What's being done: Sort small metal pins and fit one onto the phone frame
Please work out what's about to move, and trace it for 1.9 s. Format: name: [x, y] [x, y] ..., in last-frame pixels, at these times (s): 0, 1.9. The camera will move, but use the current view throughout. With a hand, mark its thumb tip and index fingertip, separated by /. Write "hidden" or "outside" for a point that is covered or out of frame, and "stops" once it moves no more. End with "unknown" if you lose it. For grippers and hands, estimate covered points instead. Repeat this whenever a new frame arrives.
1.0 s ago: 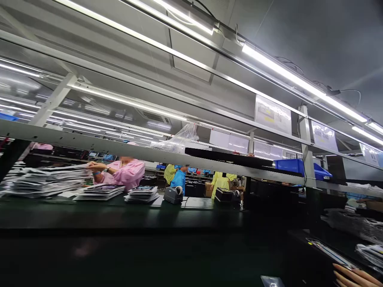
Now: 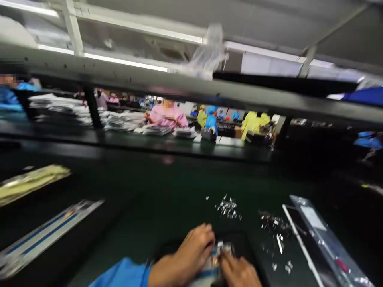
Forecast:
left hand: [219, 246]/[218, 244] [198, 262]/[208, 256]

